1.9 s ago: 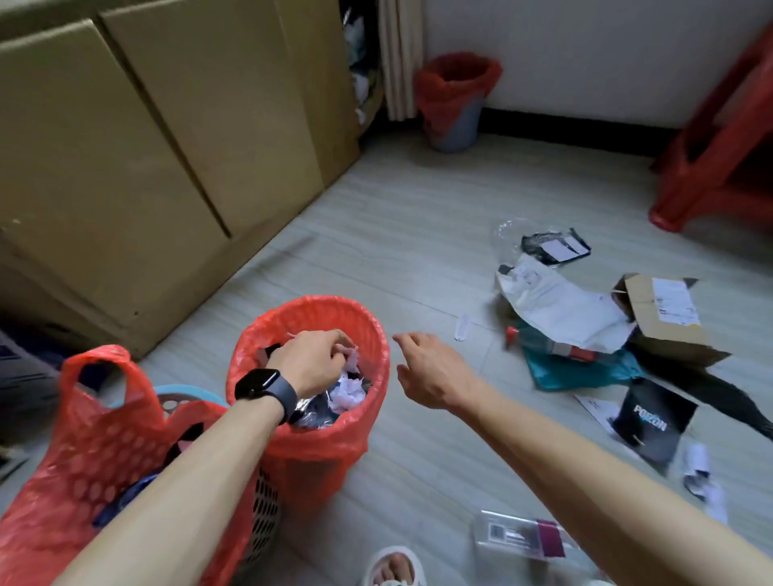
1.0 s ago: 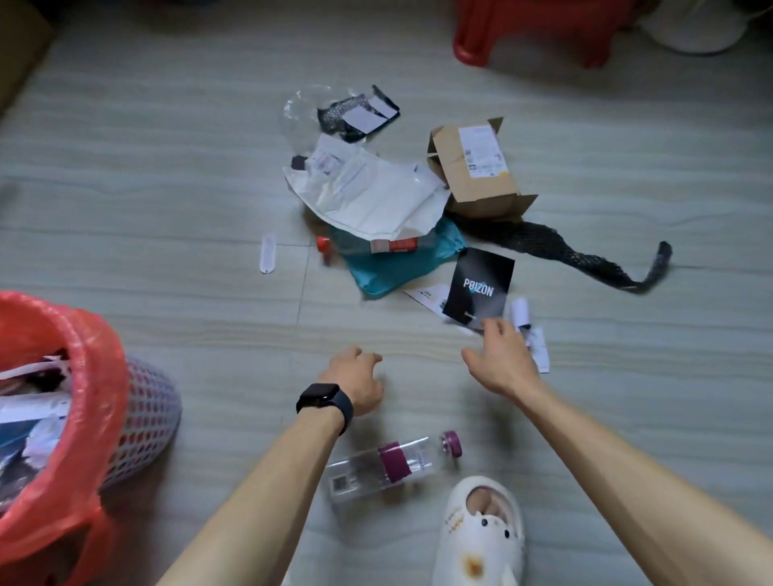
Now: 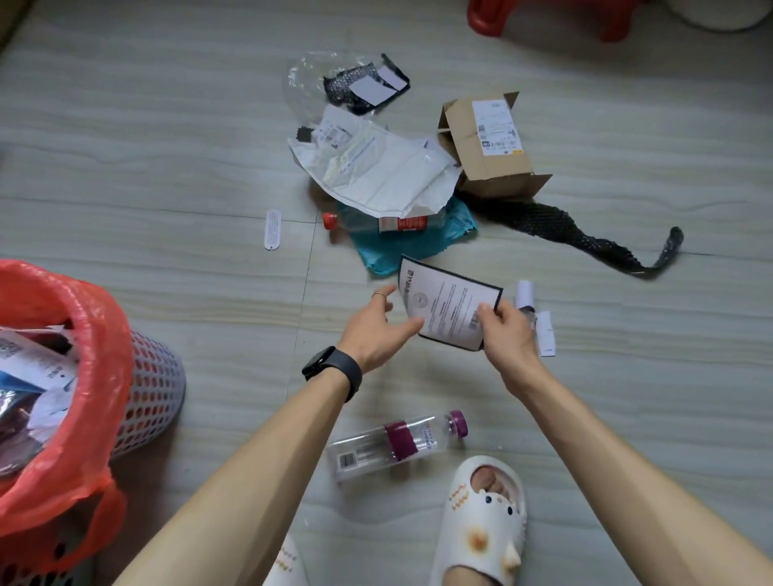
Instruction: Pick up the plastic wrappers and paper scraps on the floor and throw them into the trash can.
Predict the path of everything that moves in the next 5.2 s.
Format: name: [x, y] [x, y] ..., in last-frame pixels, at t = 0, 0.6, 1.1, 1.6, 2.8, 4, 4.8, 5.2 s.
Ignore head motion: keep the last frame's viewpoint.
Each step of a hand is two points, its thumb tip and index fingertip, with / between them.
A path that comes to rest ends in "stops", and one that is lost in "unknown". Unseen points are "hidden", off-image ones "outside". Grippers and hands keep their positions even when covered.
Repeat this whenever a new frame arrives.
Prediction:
black POIZON card: [449, 304] [421, 342] [402, 327] [384, 334] outside outside hidden hidden
curled white paper scrap: [525, 298] [525, 298] [526, 301] [496, 300] outside hidden hidden hidden
left hand: [421, 318]/[393, 287] [425, 346]/[412, 337] [401, 325]/[381, 338] [387, 332]/[373, 336] outside outside [342, 408]/[345, 368] [417, 394]/[413, 357]
right hand: [482, 305]/[474, 317] [433, 332]/[421, 330] [512, 320]/[522, 317] [502, 306]/[508, 299] outside outside [476, 392]/[479, 366] [537, 378]/[548, 358]

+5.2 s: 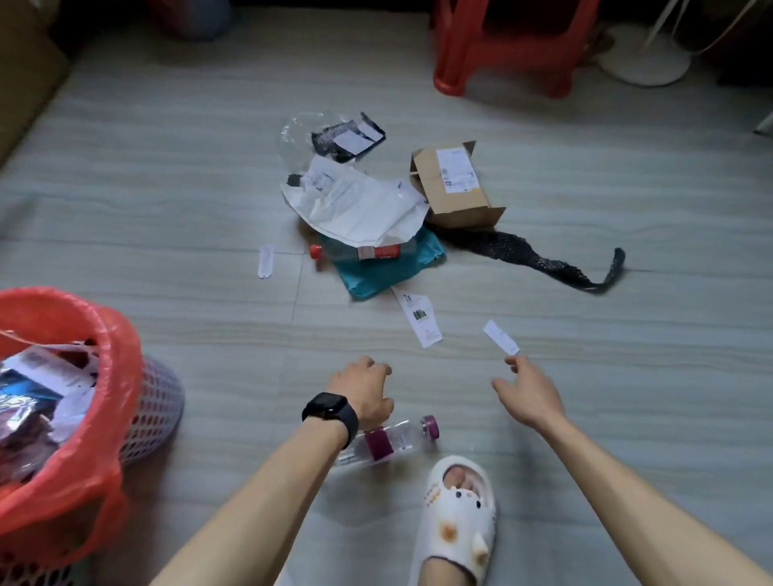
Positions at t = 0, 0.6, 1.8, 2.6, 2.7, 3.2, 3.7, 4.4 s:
white paper label with green print: [419, 317] [422, 315] outside outside outside hidden hidden hidden
small white paper strip: [501, 337] [490, 343] outside hidden hidden hidden hidden hidden
left hand: [389, 397]/[387, 365] [426, 341]/[418, 303] outside outside outside [201, 424]/[212, 389] [341, 445]/[341, 425] [340, 340]/[342, 310]
right hand: [497, 381]/[507, 363] [499, 355]/[505, 350] outside outside outside [330, 377]/[334, 349] [416, 417]/[423, 396] [371, 294]/[371, 267]

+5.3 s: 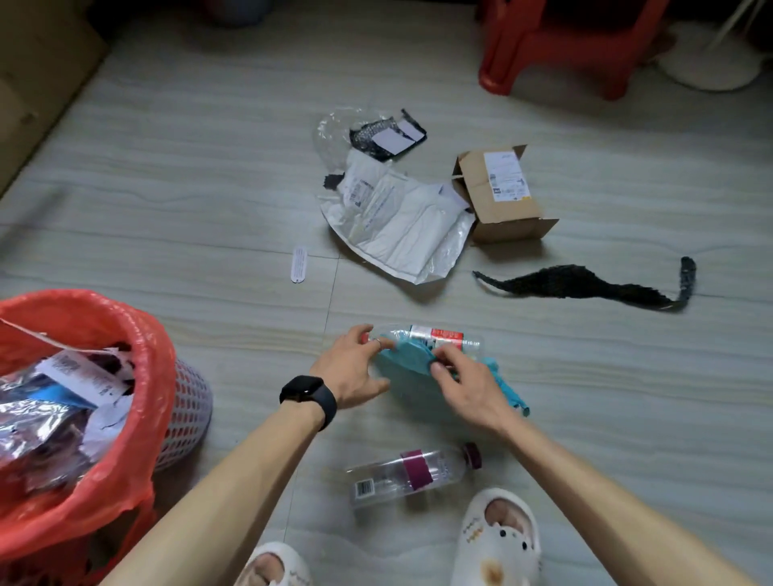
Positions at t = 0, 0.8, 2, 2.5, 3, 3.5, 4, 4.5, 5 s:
teal plastic wrapper: [435, 359] [402, 376] [37, 527] outside [119, 413] [103, 419] [82, 443] stops
left hand: [389, 380]/[394, 342] [306, 340]/[327, 343] outside/[11, 546] outside [43, 449]/[71, 435] [59, 462]/[67, 433] [251, 362]/[261, 336] [444, 327]/[443, 305] [440, 270]/[416, 238]
right hand: [434, 363]/[430, 363] [444, 415]/[464, 340] [114, 543]/[53, 559] [82, 495]/[73, 433] [144, 466]/[122, 417] [129, 440]/[95, 399] [313, 368]/[311, 310] [535, 329]/[558, 309] [530, 289]/[558, 278]

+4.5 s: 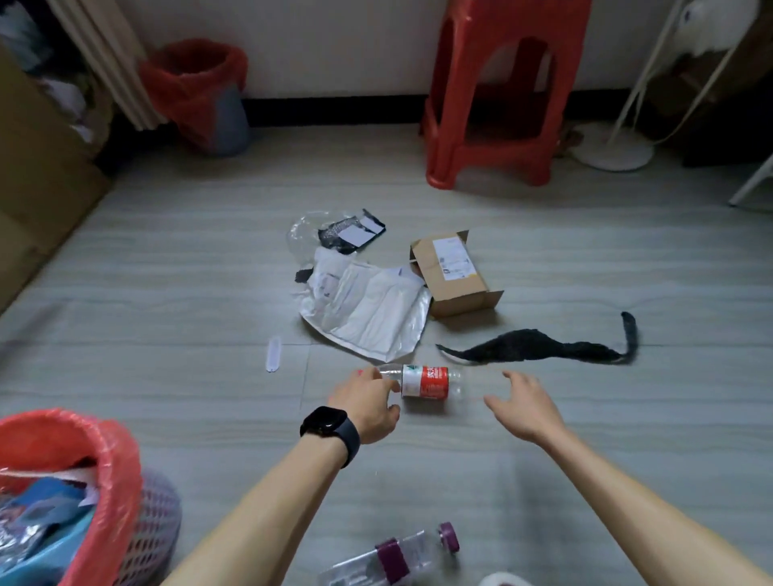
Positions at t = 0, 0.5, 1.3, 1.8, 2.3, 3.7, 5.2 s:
white plastic mailer bag with blue logo: [365, 307] [366, 299] [341, 292] [134, 470] outside outside [148, 564]
long black bubble wrap strip: [543, 347] [537, 340] [446, 349] [308, 457] outside hidden hidden
left hand: [398, 403]/[398, 382] [403, 348]/[380, 320] [295, 307]/[282, 322] outside unknown
right hand: [486, 396]/[507, 374] [488, 356]/[513, 344] [469, 338]/[465, 323] [357, 357]/[309, 361] outside outside [204, 582]/[224, 486]

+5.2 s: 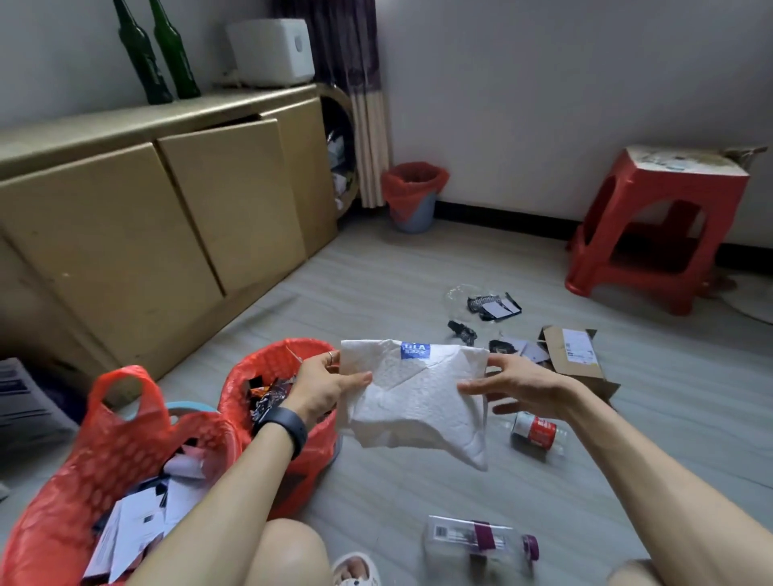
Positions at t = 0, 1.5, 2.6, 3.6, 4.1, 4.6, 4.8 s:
white plastic mailer bag with blue logo: [414, 396] [396, 382] [99, 451] [121, 494] [132, 492] stops
red trash bag with loop handle: [121, 489] [121, 489] [116, 519] [119, 505] [132, 502] [138, 482] [139, 483]
left hand: [371, 381]/[361, 364] [312, 332]/[343, 369] [41, 455]/[38, 419] [134, 497]/[122, 471] [102, 445]/[84, 430] [69, 434]/[68, 431] [68, 438]/[70, 424]
right hand: [461, 392]/[457, 374] [471, 372]/[453, 367] [193, 468]/[205, 448] [205, 484]/[213, 446] [178, 465]/[192, 425] [196, 388]/[208, 394] [204, 392]/[217, 393]

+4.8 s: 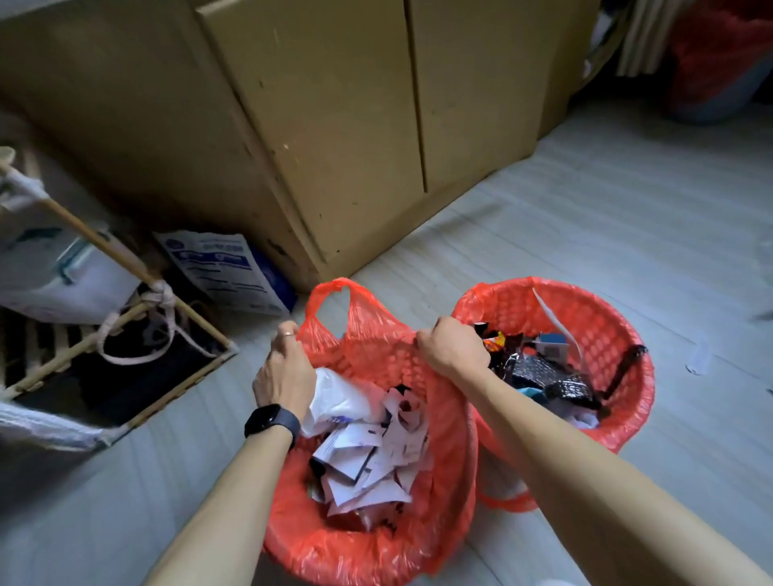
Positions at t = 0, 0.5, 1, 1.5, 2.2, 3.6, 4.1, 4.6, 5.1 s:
red trash bag with loop handle: [368, 441] [364, 479] [363, 516] [496, 533] hidden hidden hidden hidden hidden
left hand: [293, 350]/[294, 333] [300, 364]/[295, 361] [331, 378]/[334, 352] outside outside outside/[766, 366] outside/[766, 367] outside outside/[768, 348]
right hand: [431, 333]/[440, 334] [394, 355]/[405, 356] [457, 418]/[449, 370] outside outside outside outside outside outside

